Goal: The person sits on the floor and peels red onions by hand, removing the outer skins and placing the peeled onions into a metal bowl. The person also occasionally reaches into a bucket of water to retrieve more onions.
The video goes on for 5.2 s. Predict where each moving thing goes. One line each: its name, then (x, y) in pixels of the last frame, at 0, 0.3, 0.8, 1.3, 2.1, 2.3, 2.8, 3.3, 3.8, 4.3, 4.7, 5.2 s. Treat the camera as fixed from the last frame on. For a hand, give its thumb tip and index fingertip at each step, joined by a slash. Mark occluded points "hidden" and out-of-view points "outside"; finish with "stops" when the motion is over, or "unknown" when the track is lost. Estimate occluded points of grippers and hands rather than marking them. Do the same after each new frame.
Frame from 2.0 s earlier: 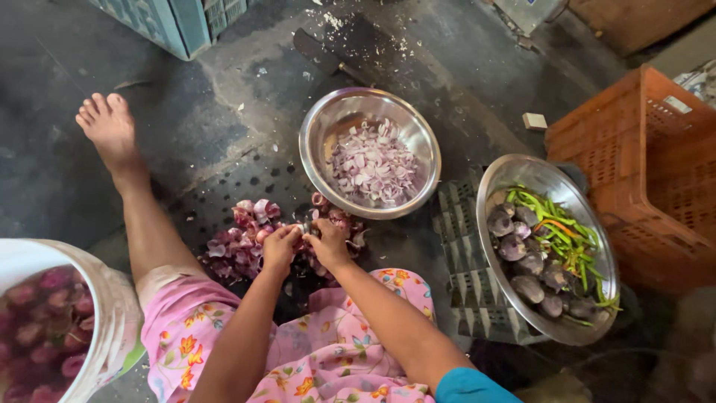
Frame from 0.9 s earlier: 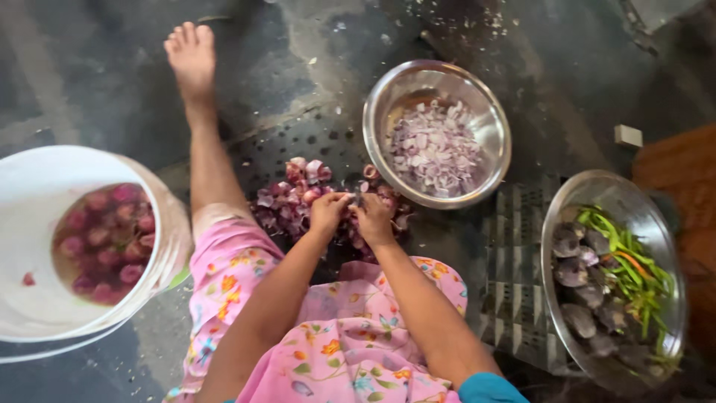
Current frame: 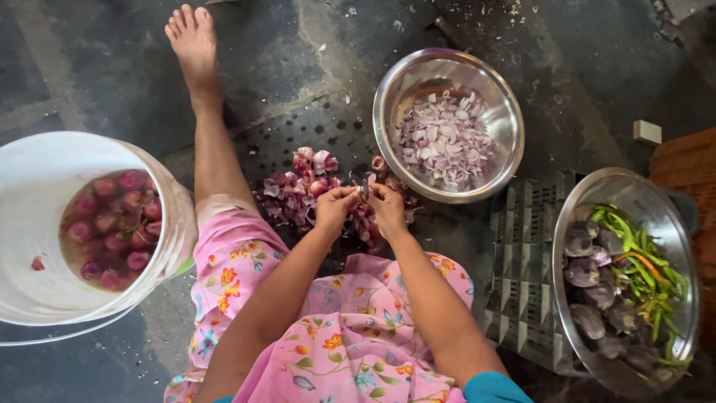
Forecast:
small peeled onion piece: (360, 191) (363, 204) (344, 208) (364, 208) (357, 190) (354, 192) (361, 196) (361, 195) (360, 192) (363, 198) (363, 190) hidden
left hand: (356, 193)/(359, 191) (364, 209)/(362, 209) (350, 215)/(346, 204) (360, 213)/(361, 198) (356, 190)/(358, 184) (354, 188)/(357, 184) (359, 198)/(360, 187) (357, 196)/(359, 187) (356, 194)/(358, 187) (359, 198)/(361, 192) (358, 193)/(360, 190) (366, 233)/(366, 220)
right hand: (363, 193)/(362, 190) (365, 204)/(366, 201) (436, 169)/(446, 161) (366, 209)/(367, 204) (360, 197)/(366, 193) (358, 198)/(366, 194) (365, 202)/(364, 192) (362, 201)/(366, 192) (360, 198)/(366, 189) (365, 201)/(365, 194) (365, 192)/(365, 189) (385, 218)/(380, 213)

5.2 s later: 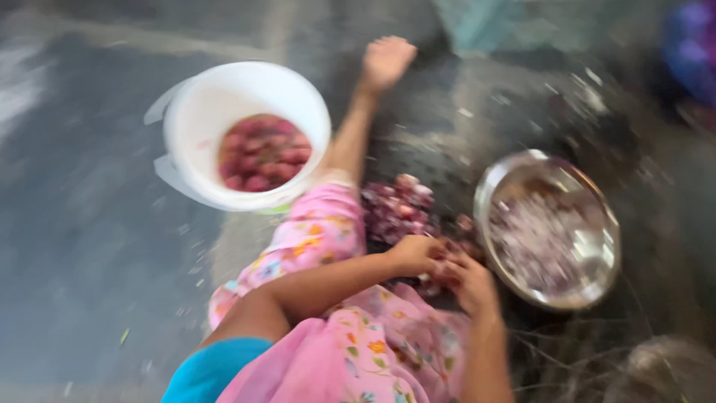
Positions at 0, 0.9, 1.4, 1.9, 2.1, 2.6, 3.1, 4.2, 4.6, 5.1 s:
whole red onion: hidden hidden hidden (216, 102) (220, 82) (432, 231) (439, 234) (429, 229) (427, 234) (430, 229)
left hand: (438, 262)/(441, 252) (241, 154)/(246, 150) (251, 171)/(259, 158) (219, 114)/(222, 100) (225, 111)/(222, 80) (427, 241)/(440, 220) (430, 245)/(446, 224) (424, 239)/(436, 220) (423, 246)/(431, 225) (424, 234)/(432, 219)
right hand: (455, 260)/(452, 255) (473, 251)/(484, 242) (477, 253)/(487, 245) (478, 255)/(484, 247) (479, 259)/(487, 252) (439, 248)/(444, 238) (441, 246)/(449, 233) (434, 240)/(441, 235) (438, 257)/(440, 255) (441, 247)/(445, 238)

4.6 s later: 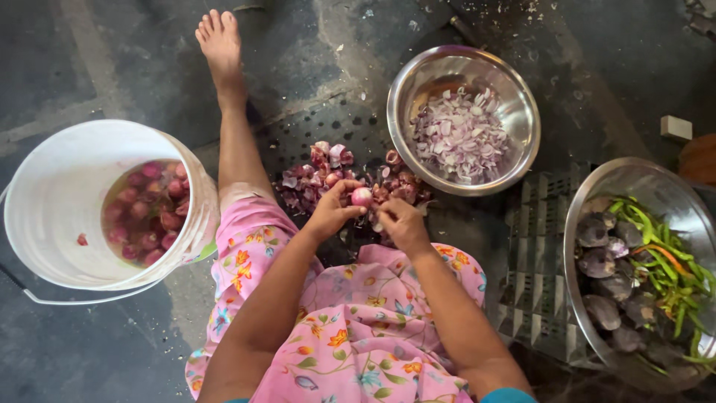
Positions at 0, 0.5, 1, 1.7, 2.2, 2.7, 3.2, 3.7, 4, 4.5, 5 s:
whole red onion: (361, 197) (361, 191) (360, 195) (371, 193) (368, 184) (365, 183) (353, 203) (369, 210) (374, 209) stops
left hand: (363, 210)/(361, 186) (357, 199)/(360, 180) (360, 197)/(363, 187) (368, 203)/(371, 179) (368, 193)/(369, 173) (365, 182)/(366, 177) (343, 195)/(349, 193) (363, 205)/(370, 200) (362, 213)/(361, 202) (365, 215)/(364, 210) (364, 214)/(359, 212)
right hand: (378, 216)/(379, 213) (378, 205)/(378, 193) (386, 204)/(388, 199) (383, 197)/(384, 188) (381, 187)/(380, 182) (377, 189)/(377, 191) (372, 226)/(370, 223) (366, 224)/(373, 197) (369, 221)/(377, 197) (371, 222)/(376, 202) (369, 222)/(374, 203)

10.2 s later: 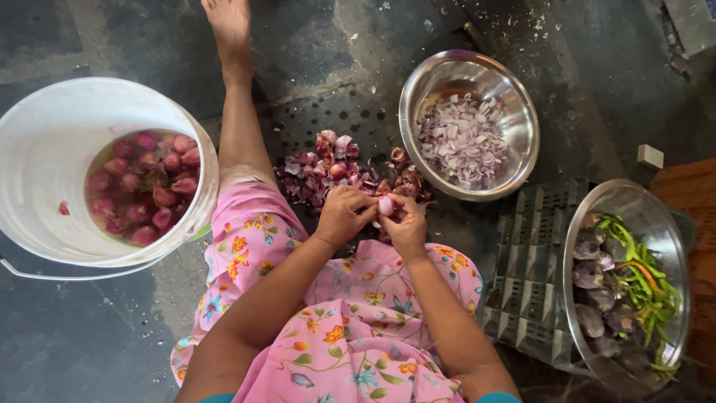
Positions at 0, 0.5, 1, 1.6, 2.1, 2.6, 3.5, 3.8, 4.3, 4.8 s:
left hand: (377, 210)/(374, 203) (372, 210)/(367, 207) (371, 208)/(365, 203) (358, 195)/(355, 191) (371, 202)/(368, 200) (356, 188)/(354, 183) (377, 212)/(374, 207) (369, 203)/(366, 199) (370, 205)/(377, 194) (378, 215)/(382, 194)
right hand: (377, 214)/(387, 196) (375, 214)/(385, 201) (376, 217)/(383, 200) (388, 222)/(391, 201) (374, 218)/(380, 197) (381, 215)/(393, 195) (378, 213)/(389, 203) (377, 213)/(391, 200) (385, 217)/(387, 195) (396, 206)/(387, 197)

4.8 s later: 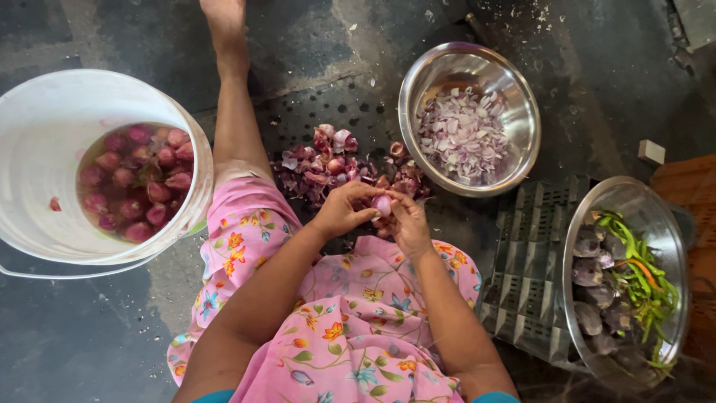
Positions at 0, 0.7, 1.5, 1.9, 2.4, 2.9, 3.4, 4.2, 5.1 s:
whole red onion: (381, 205) (386, 204) (383, 214) (378, 208) (384, 193) (385, 184) (381, 177) (387, 180) (380, 173)
left hand: (378, 213)/(382, 191) (375, 204)/(376, 195) (375, 213)/(373, 206) (373, 206)/(372, 196) (383, 206)/(384, 179) (378, 193)/(382, 173) (375, 179)/(378, 170) (370, 175)/(374, 168) (377, 181)/(383, 165)
right hand: (396, 203)/(386, 194) (391, 209)/(385, 193) (379, 223)/(384, 207) (374, 219)/(380, 196) (387, 204)/(391, 184) (390, 192)/(394, 176) (388, 180)/(383, 173) (398, 178)/(395, 169) (386, 183)/(388, 176)

